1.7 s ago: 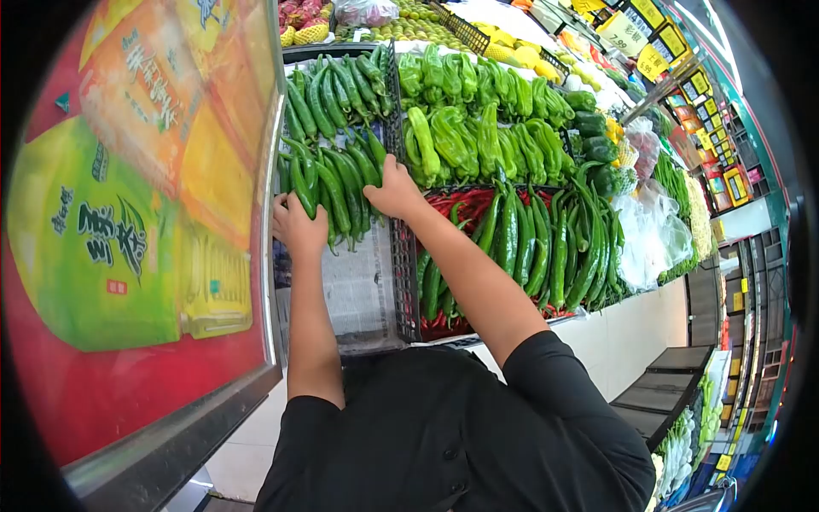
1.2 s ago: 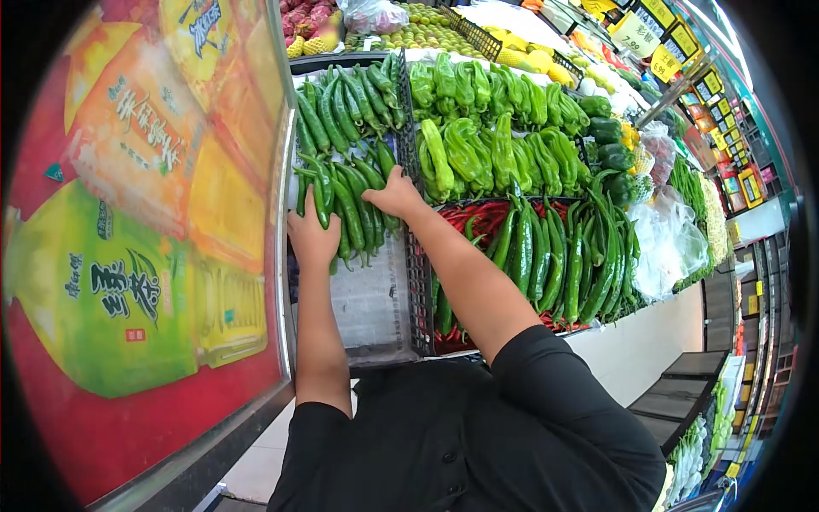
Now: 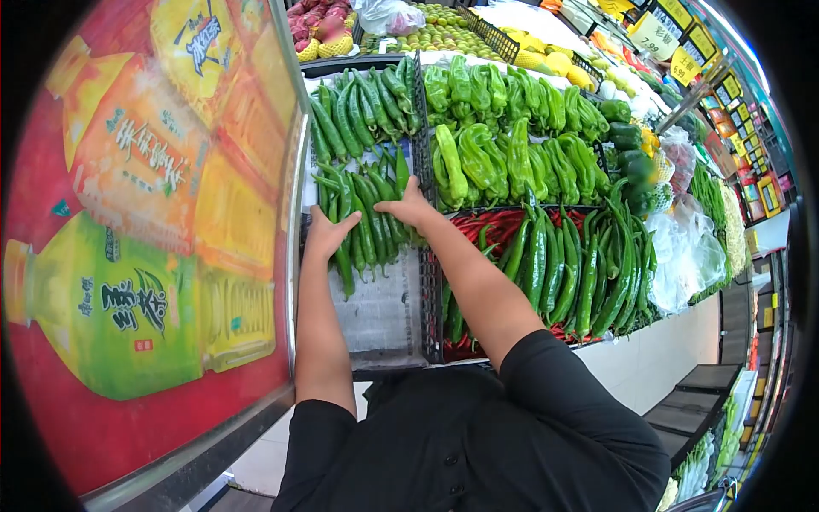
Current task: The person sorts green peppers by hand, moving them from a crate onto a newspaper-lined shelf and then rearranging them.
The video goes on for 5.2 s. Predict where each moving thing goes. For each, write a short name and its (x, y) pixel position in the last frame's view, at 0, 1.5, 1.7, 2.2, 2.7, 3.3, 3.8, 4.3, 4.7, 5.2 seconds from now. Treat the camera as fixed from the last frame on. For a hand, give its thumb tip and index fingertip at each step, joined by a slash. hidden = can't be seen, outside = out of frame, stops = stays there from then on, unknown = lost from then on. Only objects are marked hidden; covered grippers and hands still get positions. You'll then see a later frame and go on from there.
bunch of long green peppers: (362, 215) (394, 293) (409, 277) (625, 253) (597, 242) (593, 233) stops
left hand: (357, 215)/(323, 206) (361, 294)/(366, 274) (371, 276)/(371, 253) (622, 223)/(609, 206) (592, 214)/(563, 190) (512, 217)/(503, 199) (357, 210)/(330, 201) (369, 179)/(339, 175) (365, 179)/(344, 176) (348, 129)/(324, 122)
right hand: (374, 209)/(415, 177) (399, 288)/(412, 231) (434, 280)/(446, 212) (673, 246)/(654, 201) (637, 225)/(644, 205) (644, 229)/(639, 218) (650, 271)/(660, 254) (645, 272)/(660, 253) (638, 243)/(653, 221) (411, 116)/(425, 90)

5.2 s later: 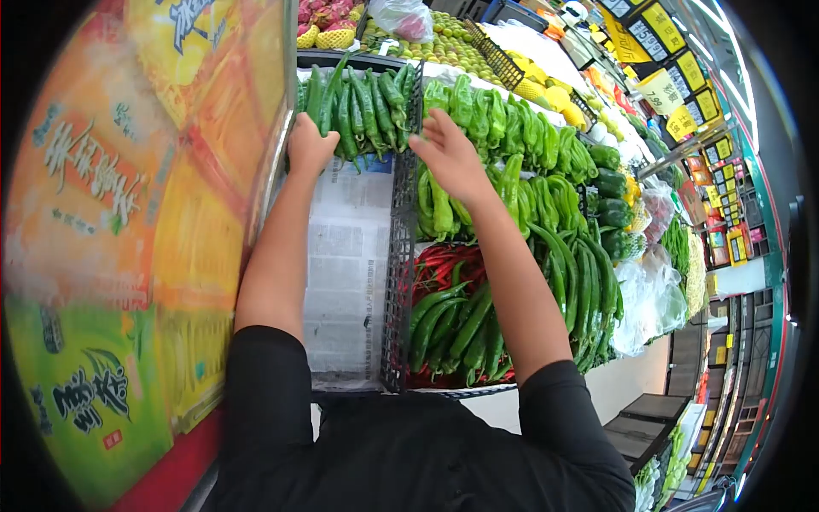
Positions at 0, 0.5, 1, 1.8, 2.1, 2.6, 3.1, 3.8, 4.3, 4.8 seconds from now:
bunch of dark green peppers: (362, 109) (356, 114) (351, 111) (353, 123) (353, 126) (354, 152) (490, 119) (700, 294) (658, 266) (620, 249)
left hand: (333, 133)/(308, 121) (335, 142)/(318, 119) (335, 131)/(310, 113) (342, 102)/(330, 109) (325, 112)/(344, 123) (318, 146)/(336, 152) (451, 99)/(444, 84) (726, 274)/(712, 258) (673, 263)/(659, 247) (630, 248)/(606, 205)
right hand: (411, 139)/(430, 111) (378, 94)/(403, 106) (368, 100)/(380, 112) (375, 87)/(376, 107) (366, 96)/(370, 117) (367, 135)/(386, 131) (557, 133)/(521, 105) (737, 286)/(723, 265) (686, 258)/(664, 252) (639, 249)/(632, 234)

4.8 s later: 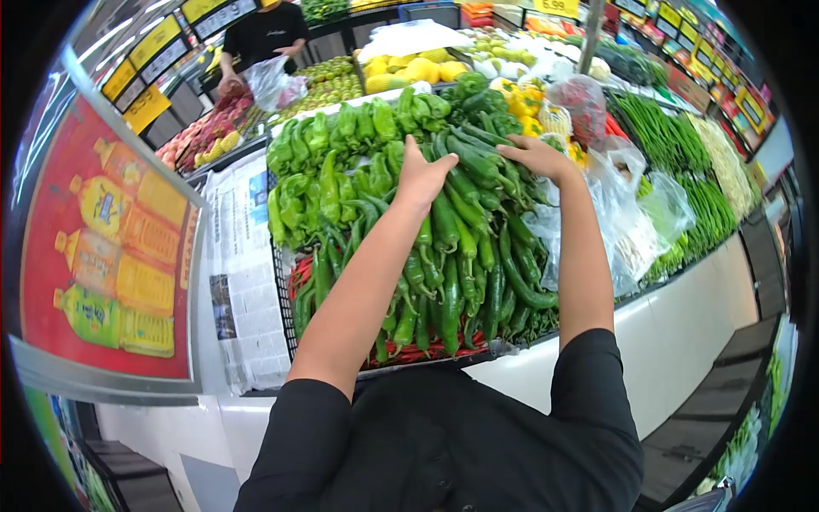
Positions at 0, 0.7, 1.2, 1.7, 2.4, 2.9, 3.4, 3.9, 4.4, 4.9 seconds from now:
bunch of dark green peppers: (480, 166) (461, 177) stops
long green pepper: hidden hidden hidden hidden hidden (254, 265) (245, 337) (244, 342) (252, 340) (254, 346)
long green pepper: hidden hidden hidden hidden (413, 189) (236, 247) (243, 320) (260, 337) (258, 342) (251, 344)
left hand: (455, 157)/(405, 136) (271, 333)/(269, 321) (261, 379)/(265, 371) (252, 384)/(257, 376) (245, 375)/(250, 367) (220, 348)/(235, 326) (245, 349)/(244, 343) (240, 362)/(229, 340) (251, 363)/(245, 351) (248, 365)/(243, 346)
right hand: (496, 150)/(507, 141) (465, 158)/(481, 120) (409, 219)/(425, 190) (421, 238)/(440, 200) (407, 241)/(444, 195) (241, 319)/(242, 268) (244, 345)/(246, 324) (267, 364)/(275, 347) (259, 367)/(268, 357) (252, 365)/(257, 358)

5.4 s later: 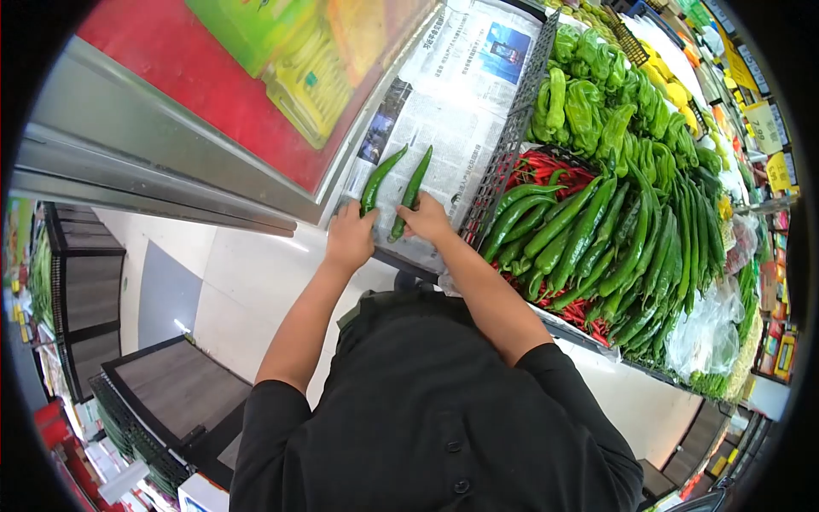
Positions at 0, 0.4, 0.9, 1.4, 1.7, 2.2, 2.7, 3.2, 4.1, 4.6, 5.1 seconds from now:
long green pepper: (413, 189) (392, 192) (391, 190) (392, 182) stops
curved green pepper: hidden hidden hidden hidden hidden (658, 253) (661, 220) (449, 178) (411, 190) stops
left hand: (365, 232)/(376, 212) (365, 236)/(376, 215) (364, 238)/(375, 221) (367, 243)/(375, 211) (374, 253)/(388, 221) (382, 246)/(393, 223) (382, 244)/(394, 222) (377, 240)/(391, 220) (376, 240)/(389, 218) (383, 242)/(398, 221) (410, 257)/(424, 243)
right hand: (397, 207)/(405, 206) (383, 213)/(394, 207) (383, 210)/(395, 204) (382, 212)/(393, 206) (393, 233)/(405, 213) (633, 271)/(655, 266) (650, 248)/(672, 240) (445, 177)/(460, 161) (396, 218)/(409, 209) (563, 223)/(583, 212) (604, 229)/(622, 227)

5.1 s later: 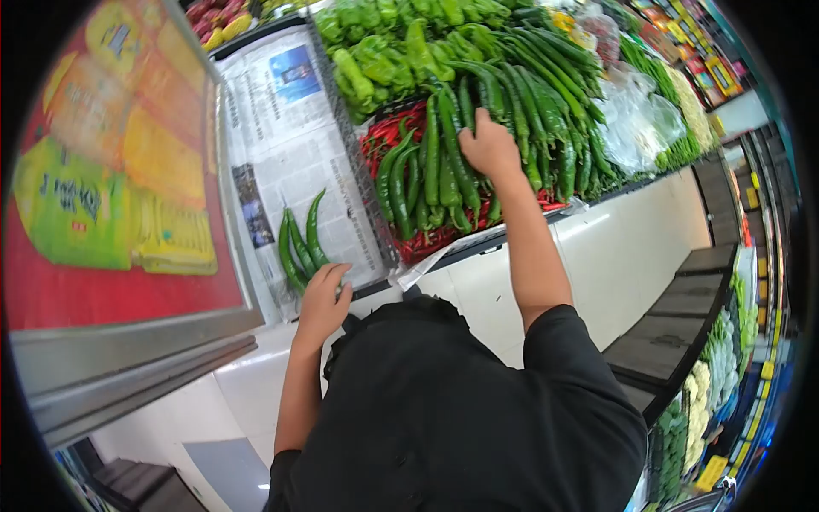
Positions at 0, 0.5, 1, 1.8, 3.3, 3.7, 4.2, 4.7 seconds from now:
long green pepper: (486, 105) (327, 218) (333, 217) (323, 229) (322, 221) stops
curved green pepper: hidden hidden hidden hidden (439, 77) (349, 221) (341, 223) (340, 233)
left hand: (347, 286)/(348, 267) (315, 292)/(313, 275) (322, 276)/(324, 254) (321, 276)/(327, 250) (378, 239)/(377, 222) (359, 230)/(362, 243) (325, 271)/(319, 243) (330, 279)/(332, 248)
right hand: (468, 130)/(482, 114) (349, 243)/(341, 204) (354, 254)/(337, 231) (349, 280)/(341, 244) (483, 114)/(464, 84) (378, 266)/(368, 235) (355, 255)/(353, 227) (354, 274)/(351, 236)

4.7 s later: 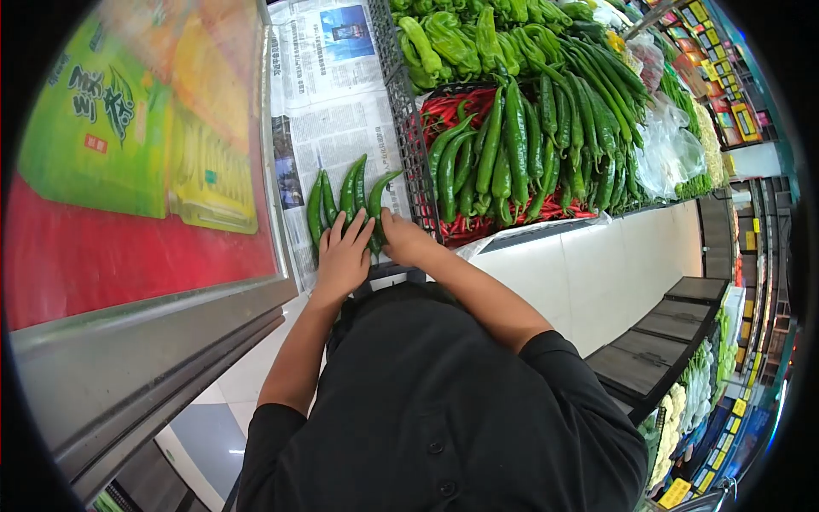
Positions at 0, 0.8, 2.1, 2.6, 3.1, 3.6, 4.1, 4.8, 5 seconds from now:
long green pepper: hidden (604, 110) (528, 121) (395, 176) (388, 183) (400, 182) (386, 178) stops
thick green pepper: hidden (592, 109) (514, 117) (391, 179) (385, 186) (385, 190) (384, 189) (367, 229) (355, 231)
left hand: (364, 252)/(372, 220) (391, 247)/(398, 226) (391, 235)/(387, 216) (387, 239)/(384, 214) (382, 238)/(381, 214) (376, 239)/(381, 216) (377, 238)/(380, 214) (352, 207)/(366, 214) (348, 211)/(361, 218)
right hand: (386, 249)/(388, 209) (590, 119)/(611, 108) (511, 155)/(529, 122) (400, 216)/(411, 182) (387, 216)/(397, 198) (394, 215)/(410, 187) (388, 209)/(396, 186) stops

